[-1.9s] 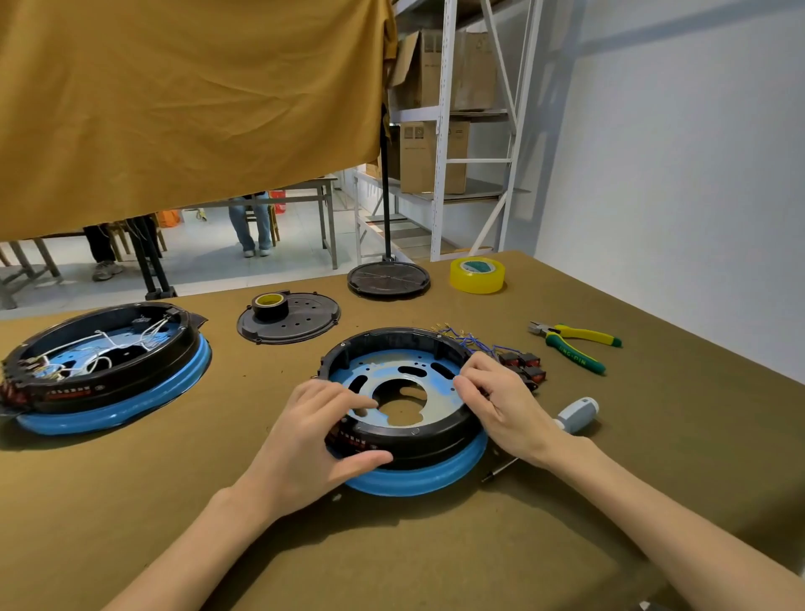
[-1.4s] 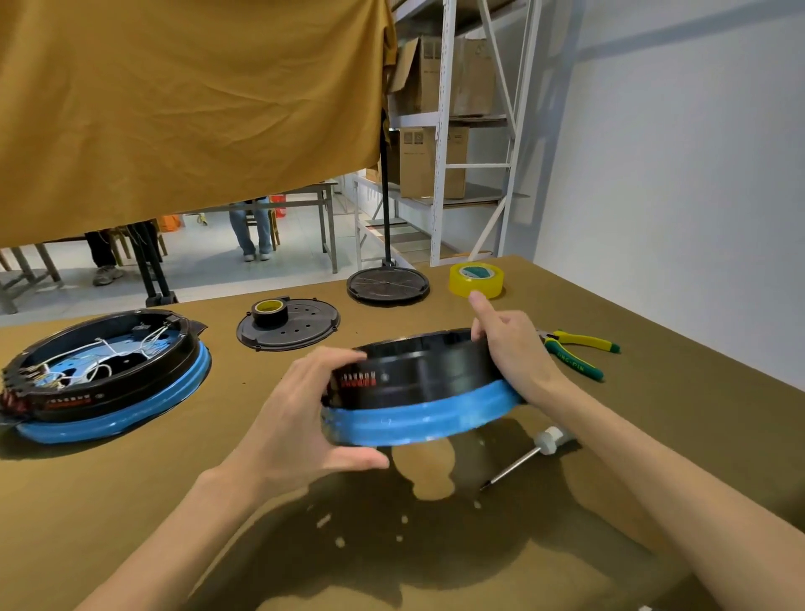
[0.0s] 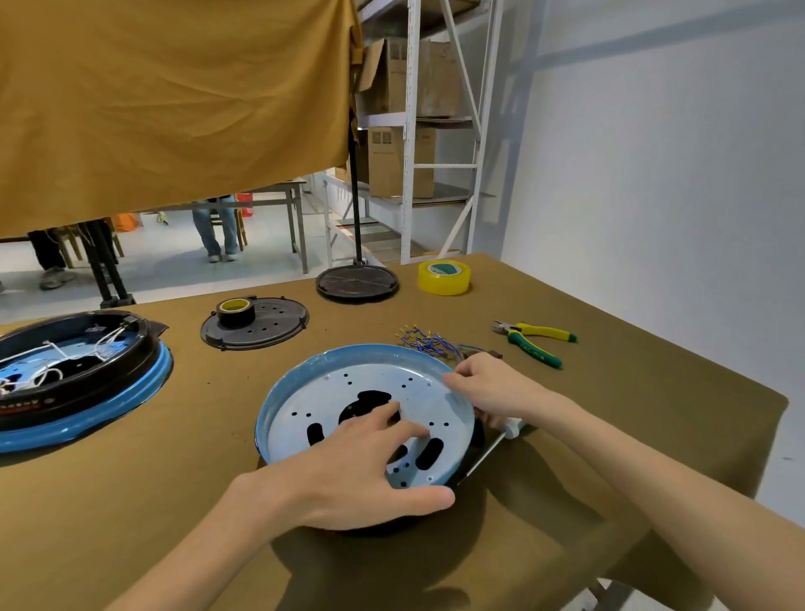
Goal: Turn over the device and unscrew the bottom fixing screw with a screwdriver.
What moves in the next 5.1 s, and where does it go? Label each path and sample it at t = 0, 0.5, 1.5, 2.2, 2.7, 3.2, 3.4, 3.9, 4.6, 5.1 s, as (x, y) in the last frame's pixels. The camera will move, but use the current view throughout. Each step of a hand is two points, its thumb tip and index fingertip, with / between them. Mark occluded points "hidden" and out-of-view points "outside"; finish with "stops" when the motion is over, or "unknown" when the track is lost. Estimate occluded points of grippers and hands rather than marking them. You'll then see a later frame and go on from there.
blue and black round appliance base: (366, 432) (346, 419) (343, 420) (344, 433) (342, 438) (344, 428) (341, 416) (366, 385) (362, 365) (374, 306)
gray and white screwdriver: (508, 431) (510, 432) (461, 297) (409, 291) (414, 301) (415, 302) (419, 315) (397, 339) (412, 333) (450, 299)
left hand: (449, 491)/(433, 428) (418, 462)/(422, 410) (419, 427)/(415, 376) (404, 402)/(423, 381) (406, 404)/(424, 379) (454, 448)/(444, 419) (371, 479)/(407, 461) (386, 442)/(383, 432) (343, 355)/(342, 352) (350, 354)/(358, 346)
right hand: (444, 374)/(460, 398) (512, 435)/(487, 417) (451, 241)/(449, 245) (402, 263)/(394, 253) (389, 274)/(407, 273) (398, 259)/(399, 280) (391, 272)/(401, 288) (374, 285)/(383, 299) (380, 356)/(400, 349) (410, 264)/(428, 270)

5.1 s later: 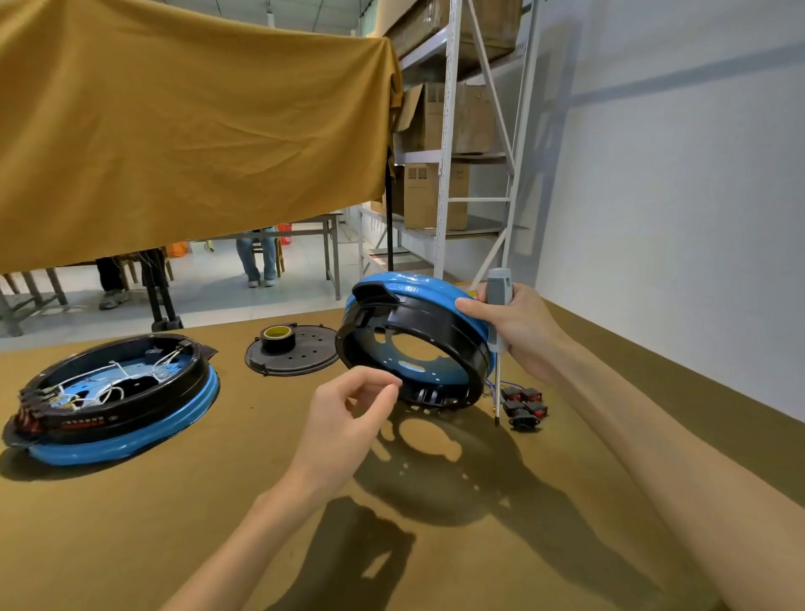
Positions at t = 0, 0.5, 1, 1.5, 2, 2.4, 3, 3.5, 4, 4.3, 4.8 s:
blue and black round appliance base: (415, 340) (417, 347) (387, 398) (396, 420) (462, 481) (466, 483) stops
gray and white screwdriver: (498, 340) (498, 343) (397, 378) (449, 384) (415, 348) (400, 352) (395, 355) (393, 356) (369, 354) (390, 356) (393, 362)
left hand: (392, 388)/(401, 381) (420, 390)/(431, 363) (341, 369)/(360, 422) (326, 400)/(330, 459) (374, 402)/(381, 462) (378, 404)/(388, 462) (383, 409)/(378, 464) (383, 410)/(381, 467) (385, 408)/(380, 464) (385, 411)/(386, 468) (382, 415)/(382, 474)
right hand: (452, 301)/(470, 306) (451, 320)/(469, 326) (366, 389)/(381, 386) (401, 327)/(407, 339) (407, 281)/(411, 297) (392, 288)/(396, 301) (377, 295)/(387, 304) (381, 301)/(378, 312) (360, 300)/(345, 318) (394, 275)/(376, 324) (374, 267)/(384, 324)

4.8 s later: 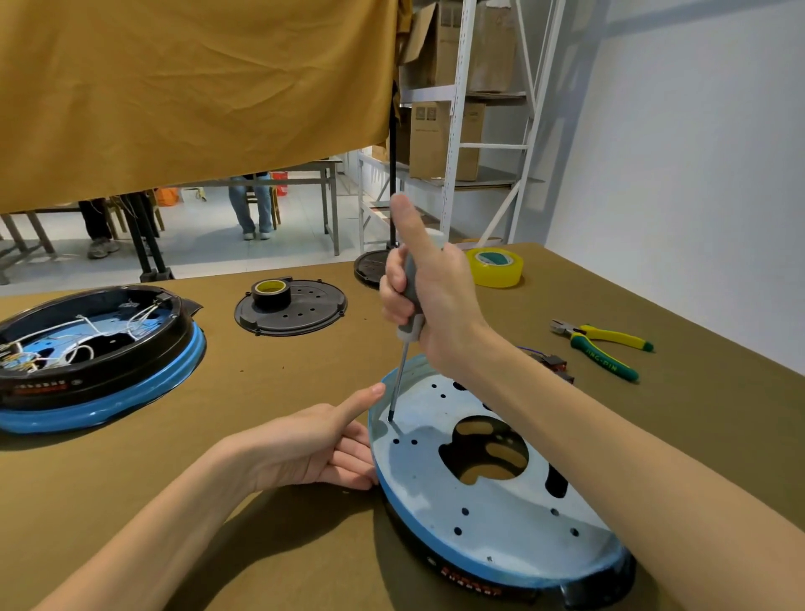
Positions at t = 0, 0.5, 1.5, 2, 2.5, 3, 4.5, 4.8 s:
gray and white screwdriver: (410, 328) (396, 326) (401, 325) (395, 327) stops
right hand: (388, 204)/(400, 280) (399, 215)/(369, 262) (406, 207)/(377, 275) (376, 219)/(369, 273) (393, 212)/(365, 269) (390, 223)/(371, 260) (389, 215)/(374, 260) (404, 212)/(366, 254)

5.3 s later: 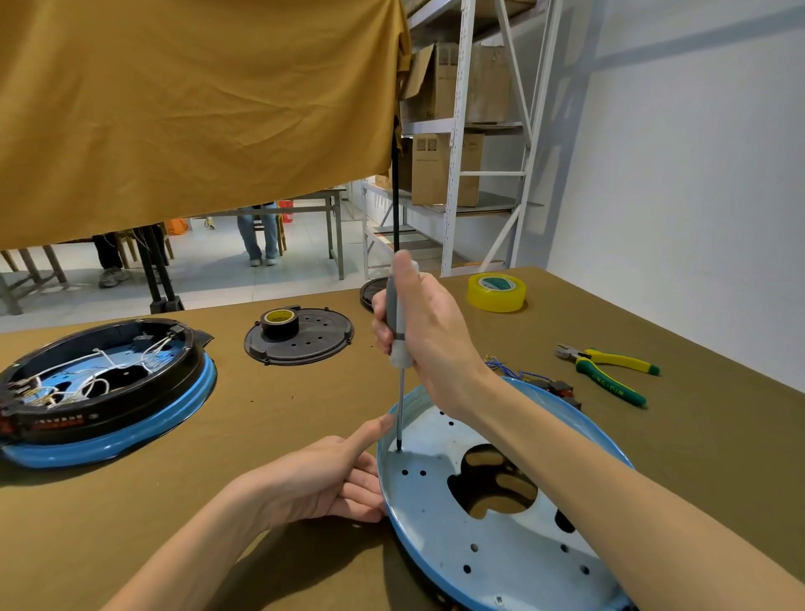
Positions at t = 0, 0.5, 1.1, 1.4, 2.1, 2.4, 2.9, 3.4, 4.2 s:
gray and white screwdriver: (400, 355) (406, 355) (404, 354) (399, 356) (413, 355) (415, 353) (427, 361) (407, 364) (412, 363)
right hand: (397, 247)/(379, 292) (395, 249)/(389, 288) (419, 248)/(372, 280) (388, 258)/(381, 289) (402, 250)/(397, 285) (396, 273)/(427, 299) (391, 310)/(431, 306) (383, 328)/(397, 309) (397, 336)/(392, 311)

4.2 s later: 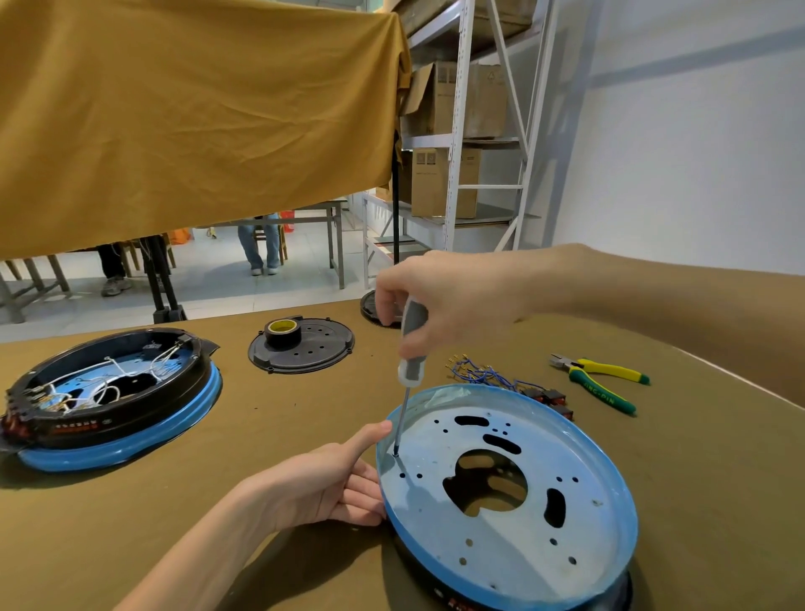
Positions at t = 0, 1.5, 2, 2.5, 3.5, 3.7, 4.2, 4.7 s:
gray and white screwdriver: (410, 372) (414, 370) (414, 368) (408, 373) (411, 376) (406, 374) (410, 377) (425, 379)
right hand: (395, 346)/(391, 323) (377, 336)/(412, 316) (391, 348)/(395, 322) (395, 358)/(377, 317) (365, 334)/(418, 326) (410, 359)/(382, 333) (377, 356)/(408, 332) (388, 340)/(426, 332)

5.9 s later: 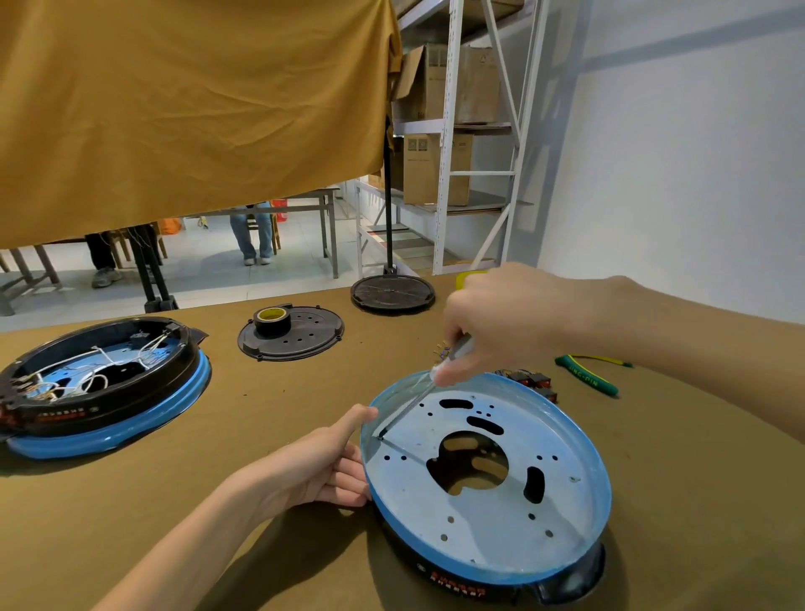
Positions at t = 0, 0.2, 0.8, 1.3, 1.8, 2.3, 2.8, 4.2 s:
blue and black round appliance base: (484, 483) (484, 481) (383, 443) (381, 428) (447, 434) (467, 424) (472, 421) (465, 443)
gray and white screwdriver: (440, 372) (475, 352) (498, 391) (497, 403) (553, 426) hidden hidden hidden
left hand: (383, 409)/(378, 467) (382, 424)/(383, 463) (310, 405)/(312, 418) (310, 395)/(308, 408) (335, 435)/(353, 454) (368, 428)/(384, 423) (373, 424)/(388, 421) (367, 417)/(375, 469)
right hand: (428, 374)/(479, 350) (470, 344)/(501, 359) (494, 397)/(504, 394) (484, 367)/(484, 372) (345, 408)/(349, 406) (384, 377)/(379, 375) (392, 369)/(390, 373) (370, 430)/(375, 432)

